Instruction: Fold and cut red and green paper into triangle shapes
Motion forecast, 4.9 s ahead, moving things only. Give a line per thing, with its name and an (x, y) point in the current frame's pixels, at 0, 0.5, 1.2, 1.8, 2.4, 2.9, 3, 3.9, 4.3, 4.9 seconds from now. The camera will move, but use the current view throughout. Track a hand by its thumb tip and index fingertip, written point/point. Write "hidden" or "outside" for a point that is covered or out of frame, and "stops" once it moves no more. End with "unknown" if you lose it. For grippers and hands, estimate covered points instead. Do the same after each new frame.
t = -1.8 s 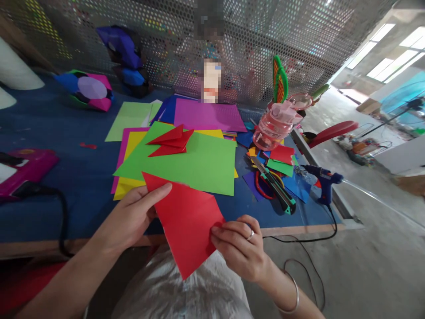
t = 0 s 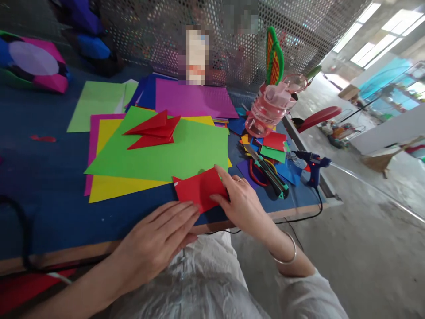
left hand: (187, 227)/(197, 214) (193, 242)/(200, 218) (183, 251)/(198, 228) (189, 250)/(201, 219) (185, 239)/(196, 221) (184, 230)/(198, 215) (187, 229)/(199, 213) (186, 224)/(205, 217) (194, 223)/(206, 217) (186, 226)/(201, 221)
right hand: (216, 194)/(213, 168) (205, 211)/(211, 212) (216, 207)/(221, 205) (229, 197)/(234, 197) (220, 218)/(211, 201) (217, 229)/(213, 207) stops

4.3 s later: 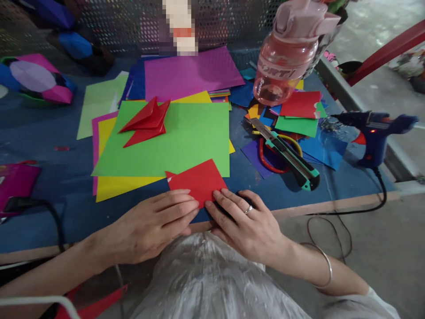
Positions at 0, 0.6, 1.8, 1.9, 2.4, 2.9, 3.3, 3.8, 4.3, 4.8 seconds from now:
red paper sheet: (197, 183) (197, 183) (196, 186) (196, 186) (191, 183) (193, 186) (190, 184) (189, 183) (189, 183) (191, 186)
left hand: (185, 223)/(201, 215) (176, 227)/(195, 220) (166, 240)/(188, 221) (167, 240)/(189, 221) (170, 244)/(181, 228) (170, 240)/(182, 225) stops
right hand: (212, 230)/(206, 204) (211, 229)/(206, 204) (211, 215)/(207, 205) (208, 209)/(207, 207) (193, 211)/(196, 212) (213, 204)/(218, 204) (197, 208)/(199, 208) (194, 210)/(194, 211) (194, 208)/(194, 207) (212, 204)/(215, 202)

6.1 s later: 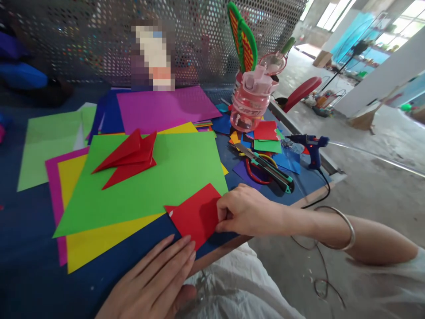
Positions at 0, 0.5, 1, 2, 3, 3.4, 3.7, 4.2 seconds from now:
left hand: (194, 288)/(201, 259) (181, 287)/(201, 267) (185, 283)/(193, 265) (187, 284)/(192, 264) (192, 280)/(202, 254) (190, 275)/(200, 255) stops
right hand: (217, 230)/(221, 226) (199, 242)/(201, 239) (204, 237)/(206, 235) (207, 234)/(209, 233) (213, 228)/(216, 226) (220, 221)/(225, 218) (219, 222)/(223, 220) (228, 216)/(234, 214)

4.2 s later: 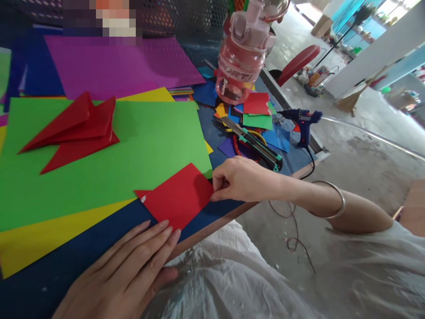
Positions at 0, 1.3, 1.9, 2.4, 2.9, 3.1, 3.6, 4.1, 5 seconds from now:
red paper sheet: (178, 197) (179, 198) (177, 197) (175, 197) (181, 197) (181, 198) (187, 196) (163, 183) (173, 202)
black and green utility knife: (255, 144) (255, 144) (255, 144) (255, 144) (255, 144) (251, 140) (269, 157) (278, 201) (271, 212)
left hand: (169, 262)/(182, 239) (171, 266)/(180, 237) (171, 268)/(182, 240) (161, 271)/(178, 242) (161, 264)/(183, 240) (161, 263)/(177, 239) (194, 216)/(168, 166) (157, 180)/(149, 150) (125, 223)/(172, 208)
right hand: (213, 198)/(218, 196) (222, 189)/(224, 195) (202, 210)/(208, 214) (197, 213)/(201, 214) (226, 177)/(228, 178) (253, 149)/(251, 140) (270, 167)/(264, 147) (274, 204)/(268, 186) (264, 215)/(257, 195)

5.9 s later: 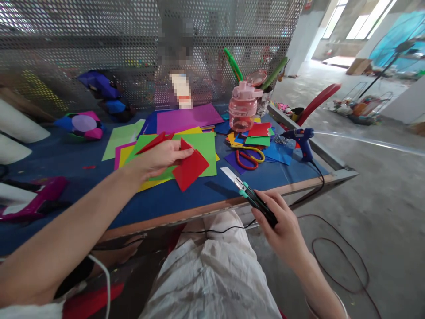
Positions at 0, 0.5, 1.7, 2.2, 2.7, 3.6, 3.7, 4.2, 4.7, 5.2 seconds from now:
red paper sheet: (190, 166) (200, 176) (207, 181) (207, 185) (207, 184) (208, 185) (208, 185) (207, 185) (193, 193) (193, 194)
black and green utility knife: (251, 196) (245, 201) (247, 208) (243, 207) (239, 207) (232, 209) (230, 211) (230, 209) (228, 207) (226, 205)
left hand: (201, 151)/(192, 157) (208, 180)/(197, 183) (219, 174)/(210, 178) (210, 180)/(221, 183) (208, 187)/(221, 185) (208, 188)/(222, 184) (208, 188)/(222, 184) (209, 188)/(222, 181) (199, 190)/(212, 176) (201, 190)/(215, 182)
right hand: (256, 208)/(251, 193) (251, 215)/(247, 198) (256, 219)/(245, 204) (250, 223)/(231, 200) (244, 220)/(225, 198) (235, 223)/(218, 199) (235, 224)/(218, 199) (233, 224)/(218, 199) (233, 218)/(215, 197) (231, 214)/(214, 197)

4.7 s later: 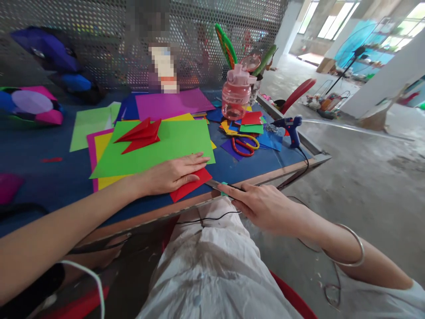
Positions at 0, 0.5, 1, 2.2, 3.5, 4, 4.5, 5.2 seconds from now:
black and green utility knife: (233, 191) (231, 189) (229, 192) (223, 199) (214, 201) (211, 203) (209, 205) (206, 207)
right hand: (235, 201)/(216, 184) (233, 198)/(214, 184) (232, 201)/(212, 187) (229, 210)/(205, 193) (220, 213)/(198, 197) (217, 214)/(195, 199) unknown

